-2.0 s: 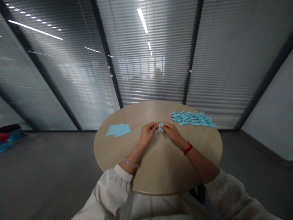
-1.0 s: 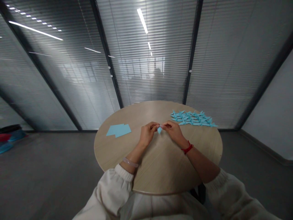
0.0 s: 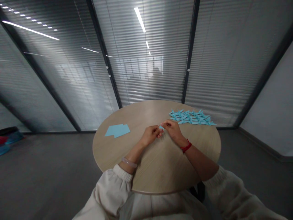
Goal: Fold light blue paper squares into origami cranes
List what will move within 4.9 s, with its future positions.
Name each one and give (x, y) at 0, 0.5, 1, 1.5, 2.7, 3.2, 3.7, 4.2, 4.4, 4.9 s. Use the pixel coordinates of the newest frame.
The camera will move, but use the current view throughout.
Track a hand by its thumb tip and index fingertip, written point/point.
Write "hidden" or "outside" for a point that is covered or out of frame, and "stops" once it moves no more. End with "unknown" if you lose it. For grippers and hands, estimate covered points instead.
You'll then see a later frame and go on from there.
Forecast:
light blue origami crane: (161, 128) (161, 127) (160, 123) stops
left hand: (164, 130)/(161, 135) (161, 125)/(164, 128) (159, 124)/(159, 122) (158, 123)/(158, 121) (158, 126)/(158, 120) (158, 126)/(157, 121) (157, 126)/(156, 121) (157, 124)/(153, 121) (158, 125)/(156, 118) (158, 124)/(158, 122)
right hand: (161, 124)/(161, 127) (161, 123)/(160, 124) (160, 123)/(160, 121) (162, 123)/(161, 122) (160, 125)/(160, 125) (159, 127)/(159, 125) (157, 133)/(158, 126) (157, 127)/(159, 127) (160, 124)/(160, 122) (160, 125)/(160, 123)

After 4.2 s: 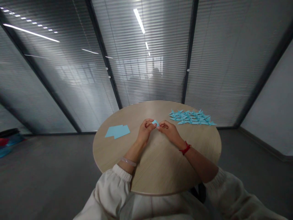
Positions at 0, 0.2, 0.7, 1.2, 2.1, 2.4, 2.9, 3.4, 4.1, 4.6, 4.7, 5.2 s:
left hand: (156, 124)/(153, 121) (158, 126)/(156, 118) (158, 125)/(158, 123) (158, 125)/(157, 120) (160, 127)/(160, 126) (161, 127)/(159, 128) (161, 129)/(161, 131) (163, 130)/(161, 132) (161, 127)/(160, 129) (157, 124)/(154, 124) (157, 124)/(156, 124) (158, 125)/(157, 123)
right hand: (157, 128)/(159, 127) (160, 124)/(160, 123) (159, 125)/(160, 124) (160, 124)/(160, 124) (159, 125)/(159, 124) (159, 124)/(159, 125) (159, 126)/(158, 126) (159, 125)/(160, 129) (161, 122)/(162, 128) (160, 125)/(158, 127) stops

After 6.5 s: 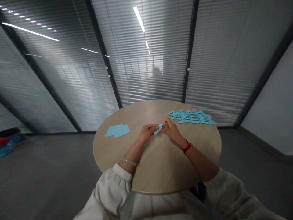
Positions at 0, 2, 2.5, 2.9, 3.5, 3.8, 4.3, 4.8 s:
left hand: (161, 127)/(161, 129) (155, 130)/(155, 126) (158, 124)/(157, 123) (156, 124)/(154, 124) (159, 125)/(158, 125) (157, 127)/(158, 128) (159, 124)/(158, 127) (160, 127)/(159, 129)

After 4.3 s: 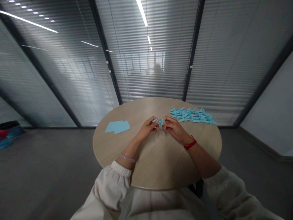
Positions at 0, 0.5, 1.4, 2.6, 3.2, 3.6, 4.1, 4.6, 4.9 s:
light blue origami crane: (160, 122) (161, 123) (161, 125) (163, 130) (163, 130) (162, 125) (162, 124) (161, 119) (160, 127)
left hand: (160, 121)/(159, 124) (161, 124)/(160, 126) (162, 124)/(159, 128) (163, 131)/(161, 133) (163, 132)/(160, 135) (159, 127)/(157, 129) (153, 125)/(151, 129) (149, 114)/(157, 119) (157, 122)/(159, 123)
right hand: (163, 122)/(163, 125) (164, 123)/(164, 125) (163, 124)/(163, 127) (167, 130)/(165, 131) (167, 130)/(165, 131) (168, 127)/(167, 128) (171, 123)/(172, 129) (168, 120)/(170, 126) (164, 124)/(169, 130)

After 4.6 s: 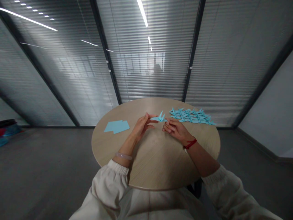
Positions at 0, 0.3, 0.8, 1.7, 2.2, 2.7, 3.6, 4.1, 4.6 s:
light blue origami crane: (160, 119) (158, 126) (156, 127) (156, 129) (156, 129) (157, 127) (157, 126) (157, 127) (158, 124)
left hand: (148, 113)/(156, 118) (156, 122)/(158, 122) (158, 122)/(157, 125) (158, 124)/(158, 127) (160, 125)/(156, 130) (160, 123)/(157, 127) (159, 121)/(156, 125) (159, 123)/(158, 125) (157, 119)/(157, 119)
right hand: (167, 120)/(169, 126) (163, 124)/(168, 130) (161, 123)/(159, 124) (160, 127)/(160, 126) (160, 124)/(158, 125) (160, 124)/(158, 124) (159, 122)/(159, 125) (159, 123)/(160, 127) (162, 121)/(161, 124)

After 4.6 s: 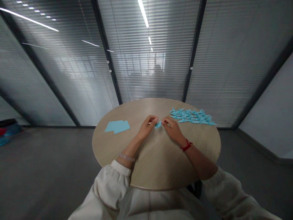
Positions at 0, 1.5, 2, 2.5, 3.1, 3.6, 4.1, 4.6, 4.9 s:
light blue origami crane: (158, 125) (157, 124) (158, 124) (158, 123) (159, 124) (158, 123) (158, 122) (172, 118) (175, 120)
left hand: (158, 120)/(157, 120) (160, 131)/(160, 121) (159, 132)/(159, 120) (158, 132)/(159, 120) (157, 125)/(160, 127) (154, 124)/(154, 128) (153, 123)/(154, 127) stops
right hand: (162, 121)/(162, 125) (163, 122)/(162, 126) (163, 122)/(162, 125) (164, 122)/(163, 125) (163, 121)/(163, 124) (163, 122)/(163, 124) (165, 122)/(164, 125) (177, 115)/(178, 119) (181, 116)/(181, 119)

